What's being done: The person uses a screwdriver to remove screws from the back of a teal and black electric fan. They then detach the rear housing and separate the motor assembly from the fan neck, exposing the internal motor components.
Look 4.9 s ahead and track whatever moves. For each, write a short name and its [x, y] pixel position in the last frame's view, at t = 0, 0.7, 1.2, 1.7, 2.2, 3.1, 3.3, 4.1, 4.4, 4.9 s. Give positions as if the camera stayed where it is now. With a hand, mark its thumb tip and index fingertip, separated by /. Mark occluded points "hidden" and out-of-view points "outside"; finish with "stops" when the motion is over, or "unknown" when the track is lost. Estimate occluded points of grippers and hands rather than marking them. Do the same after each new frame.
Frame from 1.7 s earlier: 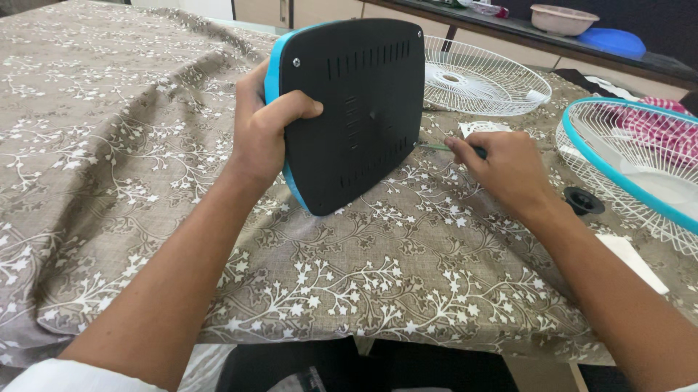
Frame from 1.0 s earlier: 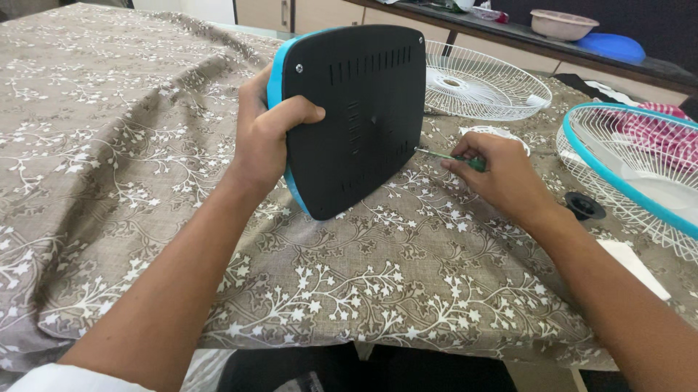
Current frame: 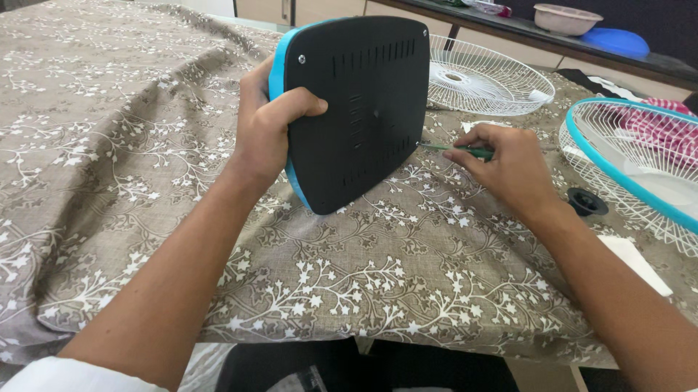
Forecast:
green-handled screwdriver: [459, 150] [455, 154] [458, 150] [449, 154] [454, 155] [438, 154] [438, 153] [454, 155] stops
right hand: [448, 156]/[459, 148] [445, 162]/[460, 149] [444, 155]/[458, 148] [451, 140]/[452, 163] [440, 160]/[455, 158] [439, 157]/[446, 167] [439, 154]/[444, 166] [441, 159]/[452, 157] [447, 157]/[459, 158] [442, 164]/[454, 157]

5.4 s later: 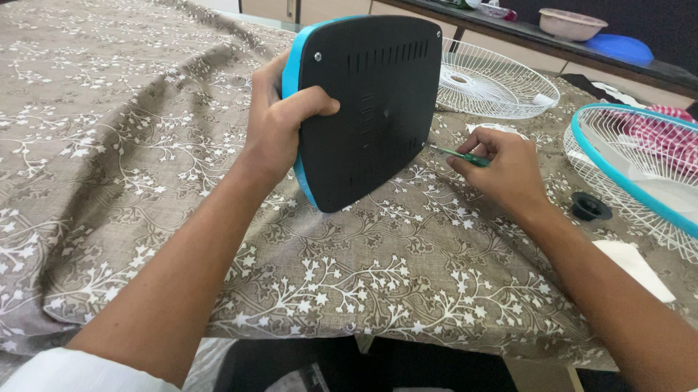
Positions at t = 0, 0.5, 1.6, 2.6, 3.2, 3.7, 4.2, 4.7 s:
teal and black fan body: [365, 111] [365, 110] [363, 111] [362, 109] [361, 110] [366, 108] [380, 97] [391, 99]
green-handled screwdriver: [460, 156] [455, 160] [454, 158] [520, 161] [490, 165] [484, 165] [488, 155] [442, 172]
left hand: [327, 105]/[339, 79] [327, 104]/[339, 78] [324, 103]/[335, 82] [325, 101]/[340, 70] [325, 101]/[336, 77] [330, 99]/[336, 65] [375, 97]/[342, 52] [394, 156]/[384, 113]
right hand: [451, 162]/[463, 159] [446, 169]/[460, 167] [444, 159]/[456, 162] [506, 184]/[511, 187] [473, 186]/[474, 183] [472, 190]/[472, 181] [470, 177]/[464, 169] [421, 193]/[413, 184]

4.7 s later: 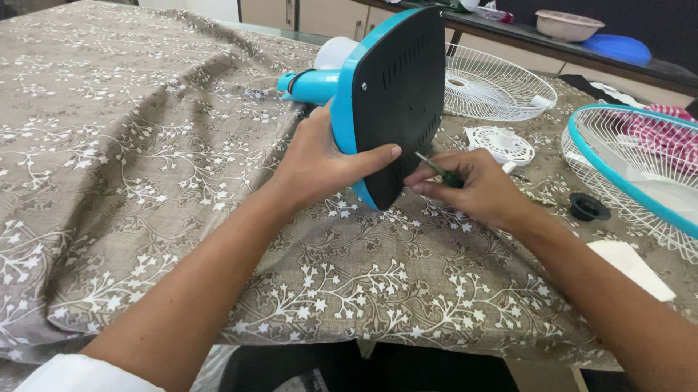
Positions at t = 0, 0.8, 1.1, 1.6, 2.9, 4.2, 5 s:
green-handled screwdriver: [441, 172] [417, 196] [427, 177] [433, 177] [458, 198] stops
left hand: [390, 157]/[381, 114] [376, 206]/[378, 135] [384, 207]/[381, 129] [389, 205]/[377, 124] [405, 197]/[373, 107] [403, 193]/[370, 103] [407, 191]/[376, 108]
right hand: [420, 193]/[412, 184] [400, 214]/[397, 199] [405, 205]/[398, 192] [409, 198]/[400, 190] [446, 204]/[450, 193] [443, 209]/[440, 194] [440, 209]/[440, 192]

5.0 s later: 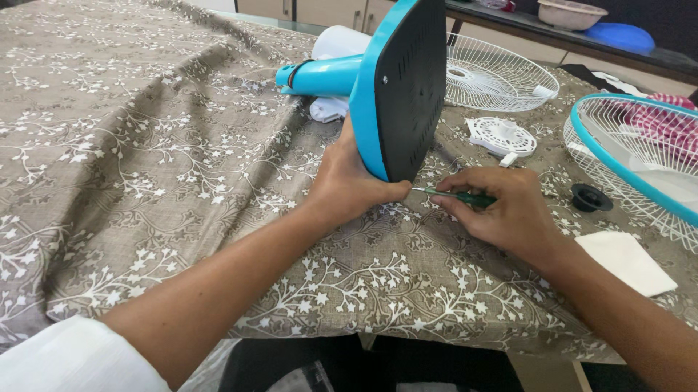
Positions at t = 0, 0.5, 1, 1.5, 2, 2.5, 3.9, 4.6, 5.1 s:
green-handled screwdriver: [457, 195] [452, 202] [451, 201] [439, 195] [452, 200] [459, 189] [455, 192] stops
right hand: [440, 204]/[441, 188] [436, 205]/[434, 199] [436, 209]/[437, 190] [433, 204]/[435, 203] [444, 213]/[443, 190] [445, 200]/[443, 187] [440, 198]/[442, 197] [444, 202]/[448, 194] [437, 201]/[432, 190]

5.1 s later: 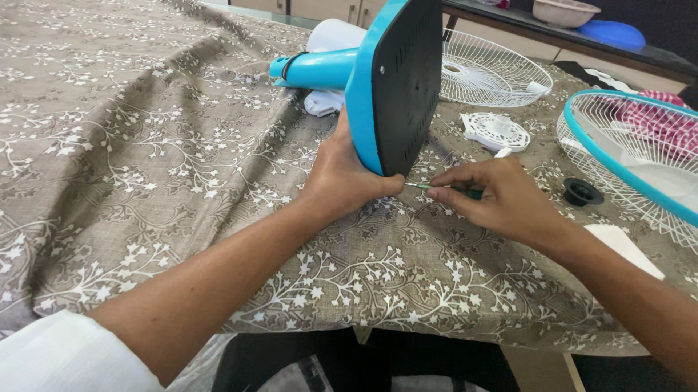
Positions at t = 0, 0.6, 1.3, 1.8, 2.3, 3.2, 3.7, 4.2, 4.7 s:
green-handled screwdriver: [447, 188] [434, 188] [430, 187] [440, 192] [450, 188] [448, 193] [455, 184] [449, 188] [431, 187]
right hand: [433, 197]/[429, 186] [433, 198]/[438, 190] [437, 188]/[437, 193] [440, 211]/[442, 195] [434, 195]/[432, 187] [449, 209]/[449, 191] [437, 192]/[439, 189] [448, 206]/[447, 187] [433, 182]/[438, 202]

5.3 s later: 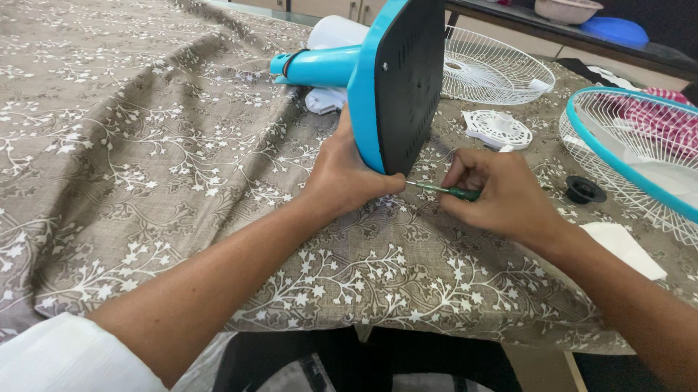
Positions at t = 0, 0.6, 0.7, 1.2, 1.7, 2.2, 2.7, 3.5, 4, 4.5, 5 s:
teal and black fan body: [389, 77] [390, 78] [390, 78] [388, 78] [386, 77] [393, 75] [387, 70] [383, 78] [383, 79] [377, 84] [368, 86]
green-handled screwdriver: [447, 189] [442, 185] [443, 186] [448, 187] [446, 185] [446, 185] [438, 175] [437, 133] stops
left hand: [400, 184]/[365, 91] [401, 183]/[368, 91] [401, 182]/[365, 89] [400, 182]/[367, 92] [401, 184]/[369, 89] [398, 184]/[363, 86] [400, 174]/[365, 85] [409, 167]/[381, 96] [294, 39]/[334, 85] [310, 52]/[333, 98] [328, 55]/[342, 94]
right hand: [445, 203]/[448, 192] [442, 172]/[440, 198] [443, 172]/[436, 198] [435, 201]/[438, 186] [436, 197]/[437, 187] [431, 195]/[429, 188] [435, 184]/[429, 182] [430, 88]/[412, 110] [426, 93]/[421, 115] [426, 102]/[429, 114] [419, 105]/[423, 113]

